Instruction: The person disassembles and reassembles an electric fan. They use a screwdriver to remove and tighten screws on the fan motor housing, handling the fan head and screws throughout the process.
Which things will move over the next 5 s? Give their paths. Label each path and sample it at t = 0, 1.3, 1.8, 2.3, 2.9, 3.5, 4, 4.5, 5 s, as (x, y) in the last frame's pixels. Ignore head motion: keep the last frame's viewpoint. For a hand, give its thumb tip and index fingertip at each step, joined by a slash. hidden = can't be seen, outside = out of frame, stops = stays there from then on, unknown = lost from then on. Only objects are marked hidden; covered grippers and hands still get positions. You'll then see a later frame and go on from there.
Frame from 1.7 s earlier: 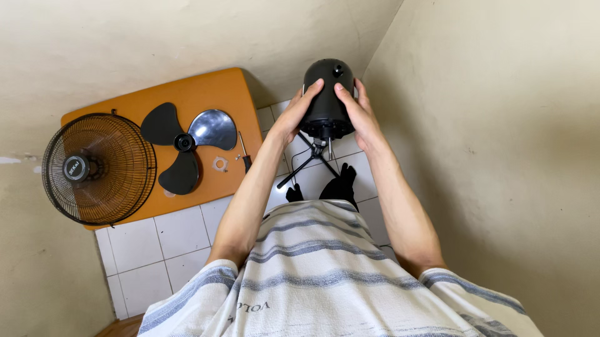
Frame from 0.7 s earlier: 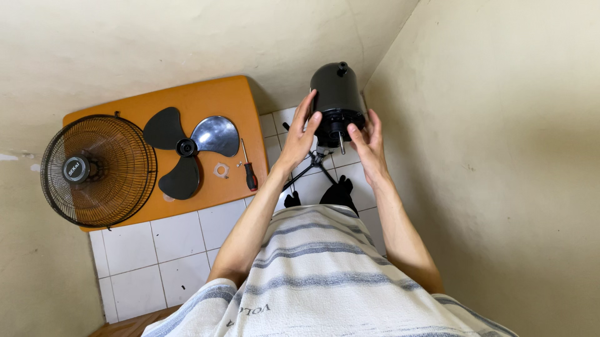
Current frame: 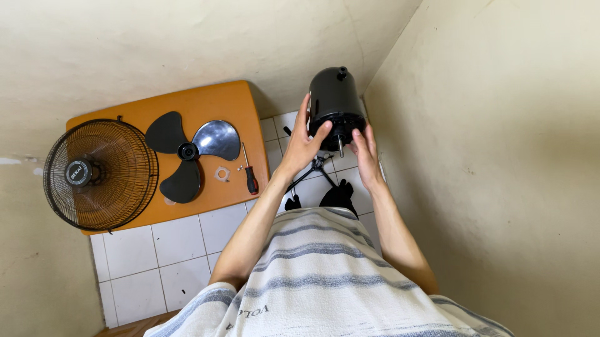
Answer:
left hand: (331, 123)/(307, 92) (318, 126)/(313, 111) (317, 121)/(316, 106) (316, 118)/(313, 105) (319, 120)/(316, 107) (320, 126)/(317, 109) (324, 132)/(317, 107) (323, 136)/(310, 112) (322, 158)/(302, 133)
right hand: (358, 130)/(357, 117) (360, 127)/(369, 109) (361, 123)/(367, 111) (360, 121)/(366, 108) (364, 119)/(369, 107) (374, 126)/(379, 113) (366, 128)/(373, 110) (342, 136)/(345, 109) (335, 159)/(333, 132)

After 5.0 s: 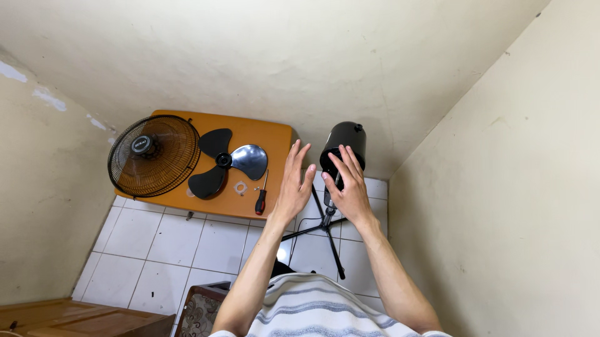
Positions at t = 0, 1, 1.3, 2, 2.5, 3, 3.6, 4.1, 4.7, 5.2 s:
left hand: (315, 167)/(308, 145) (222, 139)/(224, 124) (204, 126)/(209, 114) (220, 155)/(220, 144) (241, 182)/(240, 172) (253, 189)/(250, 174) (257, 188)/(257, 179) (241, 175)/(243, 170) (253, 182)/(253, 177) (259, 181)/(257, 177)
right hand: (324, 175)/(331, 154) (241, 151)/(249, 131) (228, 138)/(237, 121) (247, 158)/(256, 147) (264, 182)/(271, 174) (271, 190)/(277, 186) (264, 193)/(272, 188) (263, 192)/(270, 185) (263, 190)/(270, 184) (263, 187)/(270, 182)

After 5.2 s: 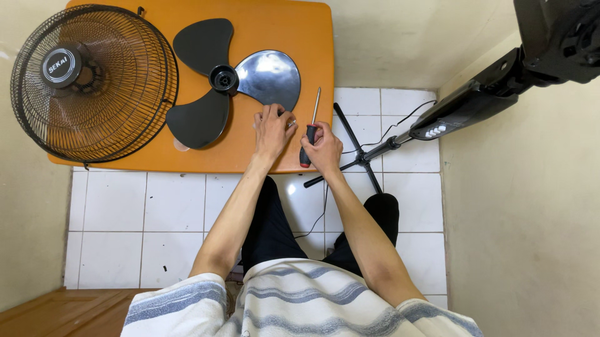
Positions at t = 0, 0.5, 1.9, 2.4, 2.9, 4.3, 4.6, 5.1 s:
red and black screwdriver: (310, 130) (310, 128) (302, 178) (318, 190) (346, 190) (444, 220) (469, 223) (590, 283)
small silver screw: hidden hidden (267, 141) (289, 145) (323, 151) (397, 172) (405, 194) (480, 230)
left hand: (295, 127)/(291, 120) (295, 121)/(292, 118) (264, 145)/(264, 159) (288, 145)/(293, 138) (320, 155)/(326, 148) (397, 179)/(397, 172) (406, 201)/(411, 187) (477, 234)/(493, 226)
right hand: (304, 137)/(314, 126) (304, 136)/(314, 124) (303, 202)/(305, 184) (319, 220)/(324, 199) (349, 224)/(354, 203) (455, 277)/(465, 255) (491, 288)/(552, 267) outside

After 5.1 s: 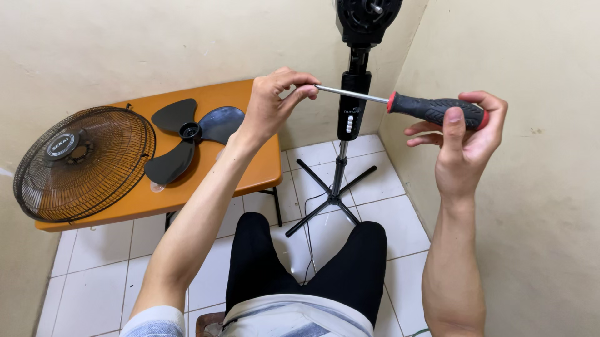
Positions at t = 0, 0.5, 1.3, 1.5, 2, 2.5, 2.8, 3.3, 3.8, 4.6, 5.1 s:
black fan motor head: (367, 16) (367, 16) (363, 13) (364, 16) (368, 21) (369, 19) (370, 19) (372, 14) (374, 12) (362, 10) (360, 3)
red and black screwdriver: (403, 104) (456, 85) (468, 57) (459, 47) (448, 41) (442, 37) (441, 38) (428, 18) (428, 18) (421, 8) (415, 5)
small silver screw: (315, 86) (359, 65) (397, 17) (391, 8) (388, 2) outside (388, 1) outside hidden hidden hidden
left hand: (316, 90)/(319, 81) (360, 73)/(364, 59) outside outside outside outside outside outside (386, 30)/outside (381, 21)/outside (378, 22)/outside
right hand: (454, 106)/(464, 101) (502, 94)/(520, 83) (500, 67)/(528, 68) (485, 56)/(518, 57) (462, 50)/(501, 51) (450, 47)/(490, 46) (446, 52)/(485, 49) (425, 44)/(460, 15) (433, 45)/(465, 10) (422, 20)/outside (427, 33)/(438, 3)

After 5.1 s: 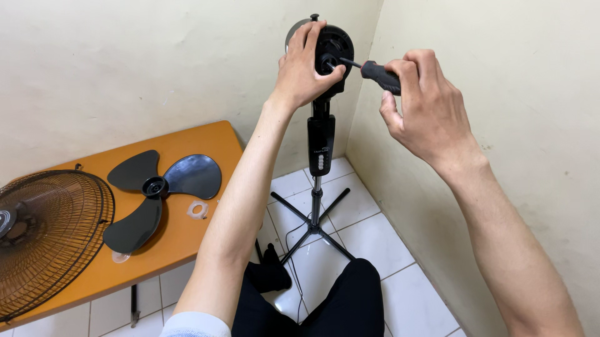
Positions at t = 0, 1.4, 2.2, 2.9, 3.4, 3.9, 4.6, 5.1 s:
right hand: (389, 94)/(395, 71) (383, 93)/(394, 63) (376, 92)/(399, 72) (386, 98)/(395, 66) (368, 86)/(399, 67) (377, 93)/(385, 69) (386, 71)/(419, 74) (378, 91)/(403, 88)

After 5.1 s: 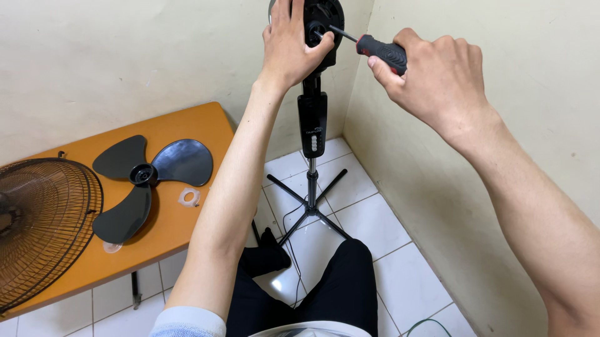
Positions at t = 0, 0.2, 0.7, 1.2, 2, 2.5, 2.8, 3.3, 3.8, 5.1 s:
red and black screwdriver: (372, 48) (374, 39) (367, 41) (365, 41) (368, 34) (367, 31) (363, 35) (364, 38) (365, 27) (372, 34)
left hand: (327, 40)/outside (328, 42)/outside (328, 41)/outside (329, 41)/outside (329, 43)/outside (330, 41)/outside (330, 42)/outside (330, 41)/outside (331, 44)/outside (332, 42)/(311, 2)
right hand: (377, 64)/(404, 60) (376, 51)/(398, 34) (379, 51)/(395, 38) (370, 62)/(398, 32) (363, 53)/(403, 23) (375, 46)/(399, 10) (371, 50)/(379, 8) (376, 55)/(388, 13) (366, 31)/outside (373, 50)/(396, 24)

